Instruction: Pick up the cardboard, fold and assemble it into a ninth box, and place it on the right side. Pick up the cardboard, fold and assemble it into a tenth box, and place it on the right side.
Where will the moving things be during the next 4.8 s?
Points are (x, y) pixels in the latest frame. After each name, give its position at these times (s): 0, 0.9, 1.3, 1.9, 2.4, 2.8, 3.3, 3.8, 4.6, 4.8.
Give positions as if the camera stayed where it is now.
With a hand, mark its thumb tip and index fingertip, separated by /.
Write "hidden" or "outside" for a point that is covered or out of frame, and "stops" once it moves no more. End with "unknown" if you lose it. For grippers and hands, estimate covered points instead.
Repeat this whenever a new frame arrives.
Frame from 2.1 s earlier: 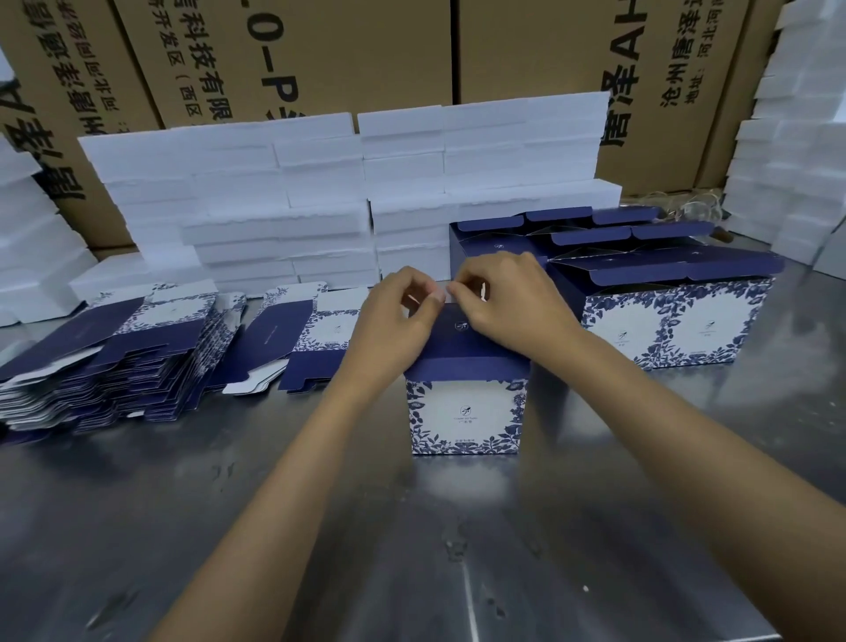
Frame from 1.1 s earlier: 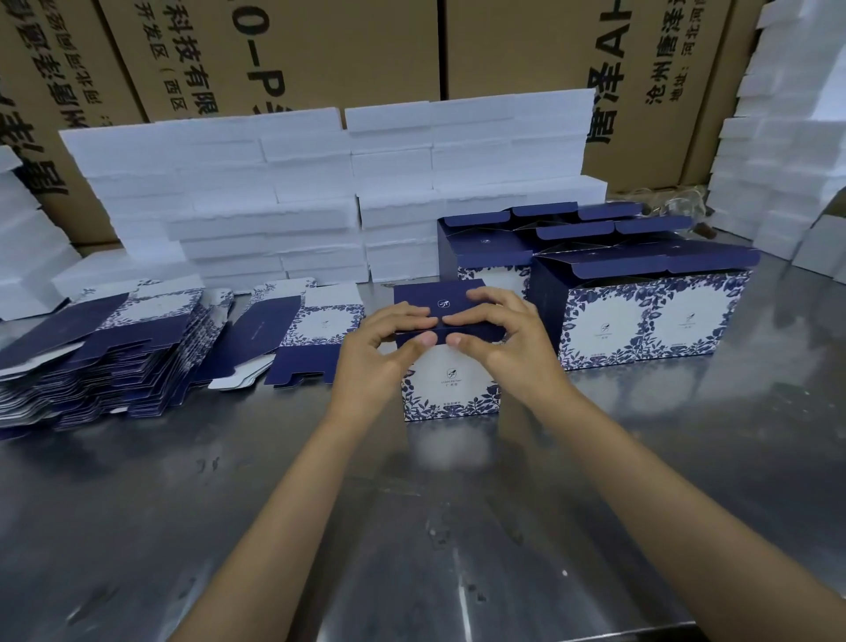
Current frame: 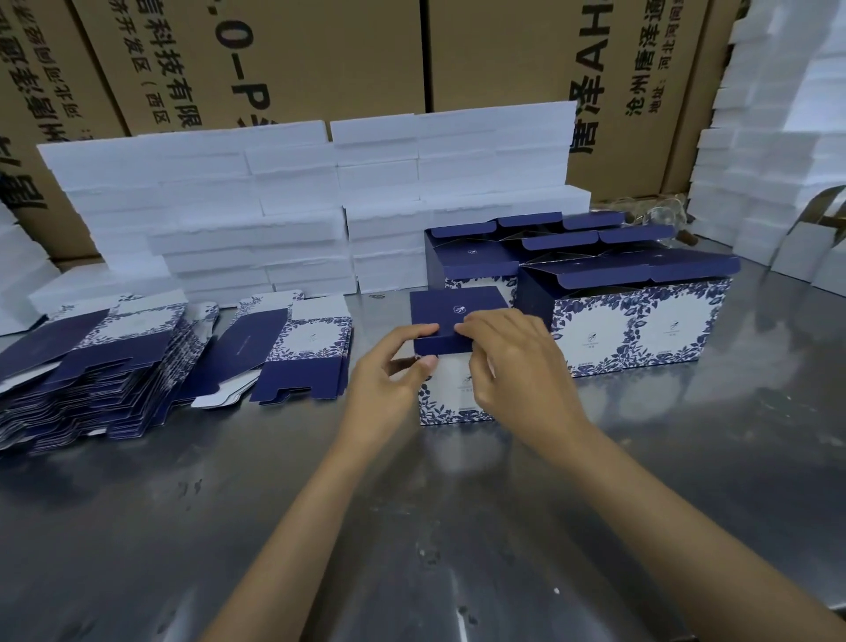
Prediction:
navy and white floral cardboard box: (459, 357) (511, 318) stops
navy and white floral cardboard box: (274, 347) (274, 347) (274, 347) (273, 333) (267, 317) (308, 308) (341, 322) (340, 315) (344, 324) (347, 336)
left hand: (431, 354)/(437, 325) (491, 321)/(497, 292) (327, 357)/(321, 328) (286, 374)/(272, 356) (296, 349)/(281, 321) (322, 338)/(311, 320) (260, 340)/(303, 335) (276, 326)/(333, 323) (354, 367)/(259, 311) (348, 372)/(257, 313)
right hand: (486, 354)/(466, 331) (531, 327)/(520, 295) (429, 401)/(412, 368) (343, 381)/(342, 379) (342, 333)/(341, 329) (394, 333)/(393, 313) (429, 352)/(432, 322) (430, 363)/(420, 328) (420, 344)/(418, 328) (418, 362)/(416, 337)

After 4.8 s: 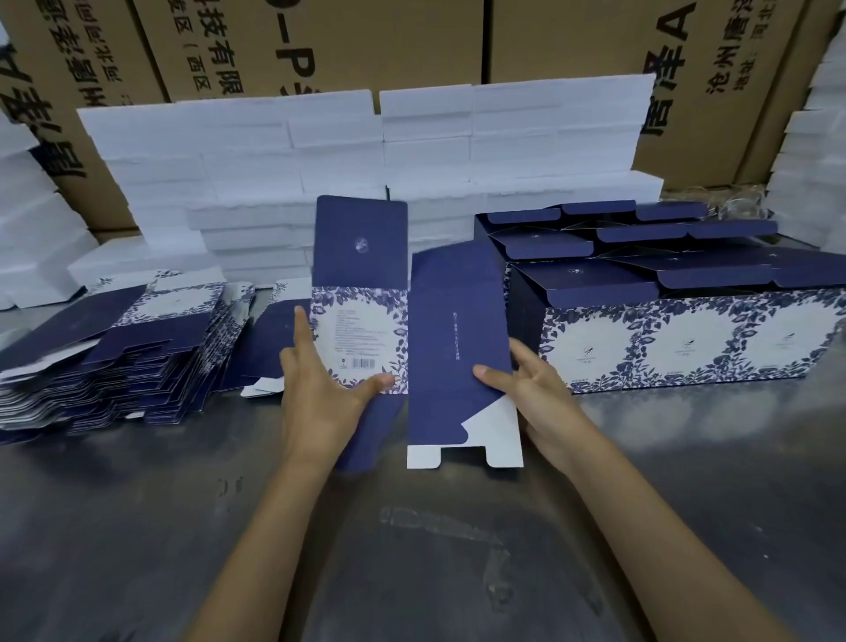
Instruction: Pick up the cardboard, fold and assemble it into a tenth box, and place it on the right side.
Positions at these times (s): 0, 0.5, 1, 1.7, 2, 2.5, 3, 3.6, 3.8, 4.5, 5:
navy and white floral cardboard box: (408, 342) (415, 370) (423, 395) (412, 365) (418, 359) (423, 359) (426, 350) (426, 362) stops
left hand: (395, 375)/(298, 305) (354, 367)/(356, 363) (351, 349)/(363, 370) (338, 343)/(354, 358) (331, 346)/(355, 371) (384, 376)/(339, 307) (395, 352)/(394, 309) (423, 385)/(400, 332) (421, 387)/(417, 333) (415, 378)/(416, 332) (410, 375)/(415, 334)
right hand: (474, 369)/(472, 340) (479, 363)/(469, 358) (494, 366)/(477, 365) (492, 359)/(477, 356) (496, 361)/(483, 360) (506, 376)/(483, 351) (490, 373)/(473, 325) (454, 397)/(473, 342) (454, 405)/(468, 369) (464, 401)/(504, 420) (464, 383)/(500, 410)

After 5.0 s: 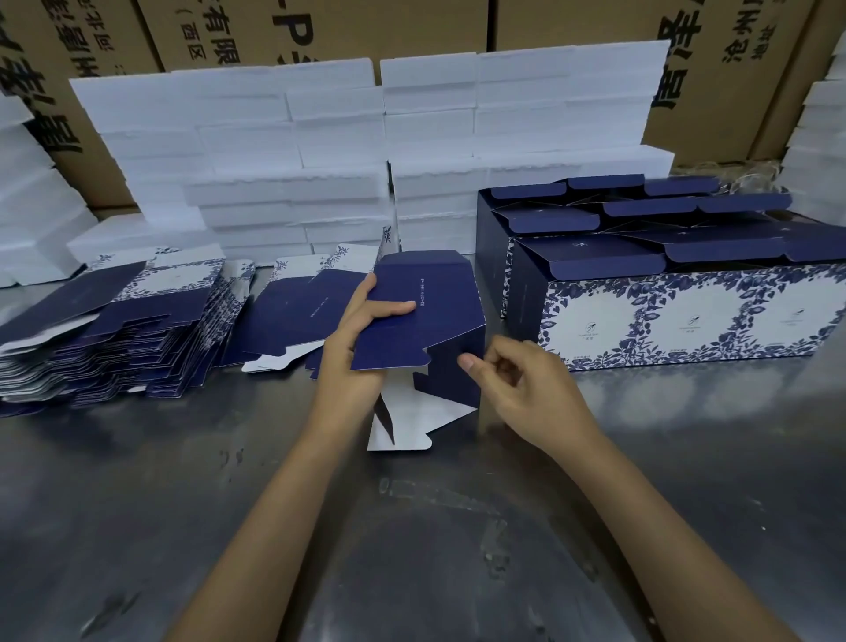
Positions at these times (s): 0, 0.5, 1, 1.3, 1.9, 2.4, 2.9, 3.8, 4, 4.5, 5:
navy and white floral cardboard box: (423, 336) (425, 336) (436, 340) (444, 343) (447, 343) (453, 342) (458, 340) (404, 298) (435, 305) (418, 320) (447, 335)
left hand: (409, 349)/(414, 307) (424, 352)/(420, 306) (429, 363)/(434, 306) (445, 419)/(442, 305) (443, 340)/(444, 318) (449, 341)/(451, 327) (442, 337)/(443, 321) (381, 355)/(366, 307) (440, 367)/(425, 387) (375, 310)/(375, 297) (450, 337)/(444, 314)
right hand: (463, 357)/(499, 383) (480, 331)/(498, 354) (467, 329)/(471, 293) (457, 345)/(465, 306) (457, 338)/(453, 326) (459, 338)/(456, 324) (473, 341)/(467, 317) (455, 343)/(455, 291) (466, 334)/(469, 286) (443, 386)/(444, 308) (457, 345)/(462, 313)

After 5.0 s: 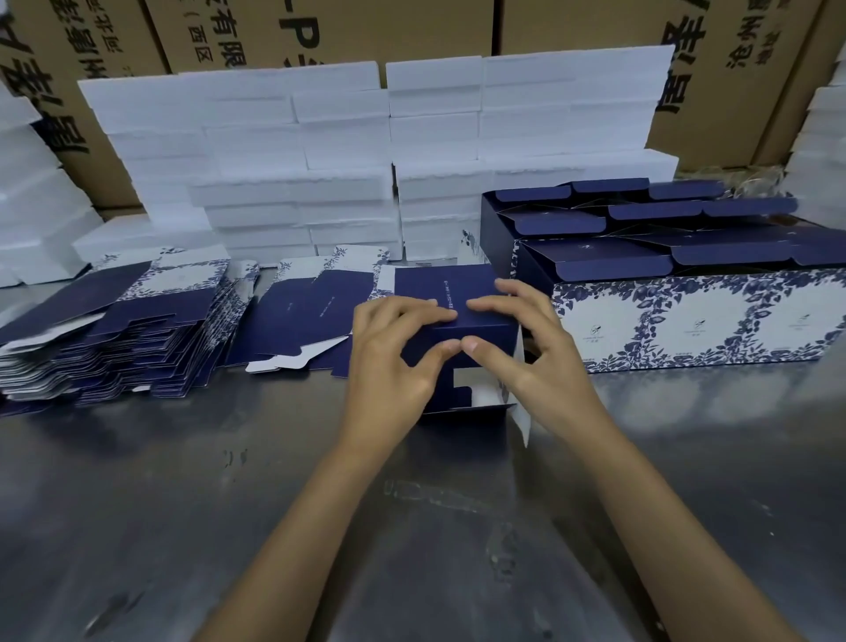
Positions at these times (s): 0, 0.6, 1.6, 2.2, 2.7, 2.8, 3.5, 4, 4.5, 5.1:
navy and white floral cardboard box: (452, 336) (455, 339) (464, 334) (455, 330) (457, 327) (459, 326) (459, 330) (447, 339) (472, 359) (476, 362)
left hand: (455, 338)/(449, 315) (441, 332)/(447, 316) (482, 390)/(457, 339) (445, 364)/(426, 295) (441, 368)/(417, 296) (443, 366)/(417, 295) (403, 312)/(398, 315) (373, 290)/(377, 283) (427, 323)/(411, 348) (427, 308)/(404, 339)
right hand: (462, 346)/(468, 314) (473, 334)/(470, 315) (531, 354)/(513, 290) (462, 367)/(486, 310) (476, 340)/(491, 331) (478, 338)/(493, 331) (518, 315)/(494, 325) (522, 345)/(511, 307) (490, 335)/(522, 269) (502, 341)/(518, 270)

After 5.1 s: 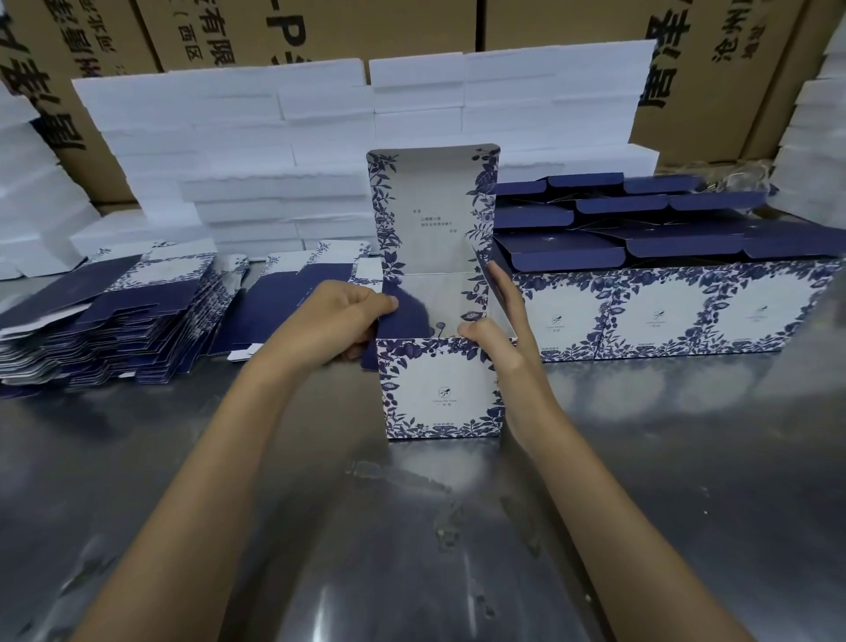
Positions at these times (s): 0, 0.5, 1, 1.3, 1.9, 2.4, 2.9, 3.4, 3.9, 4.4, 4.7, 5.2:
navy and white floral cardboard box: (440, 347) (435, 348) (438, 349) (437, 349) (436, 357) (438, 360) (448, 370) (444, 376) (448, 378) (453, 377) (450, 379) (460, 359)
left hand: (396, 295)/(372, 324) (398, 277)/(387, 282) (389, 286)/(401, 278) (388, 289)/(397, 283) (393, 296)/(397, 286) (375, 289)/(385, 277) (419, 285)/(430, 290) (419, 276)/(427, 290) (410, 272)/(410, 296) (390, 275)/(390, 298) (396, 279)/(392, 288) (458, 312)/(458, 319)
right hand: (462, 327)/(483, 259) (451, 316)/(462, 269) (476, 309)/(466, 296) (486, 308)/(466, 304) (486, 292)/(492, 278) (490, 286)/(465, 275) (442, 273)/(433, 279) (446, 288)/(453, 300) (467, 286)/(466, 295) (489, 290)/(489, 297) (431, 285)/(437, 292) (454, 348)/(454, 303)

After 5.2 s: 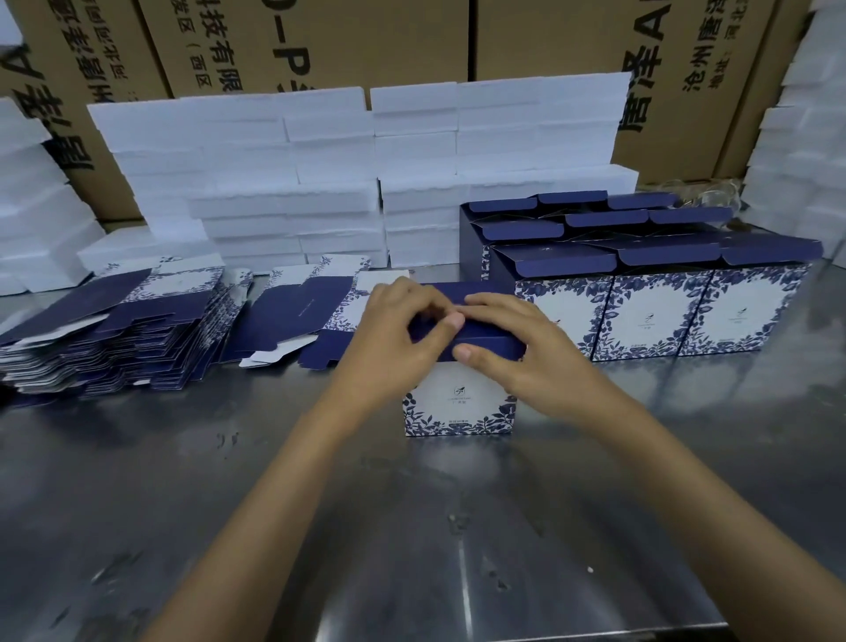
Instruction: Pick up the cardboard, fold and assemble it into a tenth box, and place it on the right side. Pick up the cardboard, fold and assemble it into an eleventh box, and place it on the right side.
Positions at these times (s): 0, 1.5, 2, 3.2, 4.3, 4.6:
navy and white floral cardboard box: (459, 361) (460, 359) (448, 280) (644, 167) (656, 144) (656, 144)
left hand: (456, 319)/(456, 325) (430, 345)/(431, 321) (431, 278)/(398, 245) (620, 152)/(624, 124) (459, 210)/(471, 202) (364, 345)/(355, 322)
right hand: (454, 351)/(452, 311) (485, 353)/(477, 327) (488, 256)/(503, 208) (665, 165)/(675, 159) (465, 229)/(451, 223) (432, 341)/(430, 327)

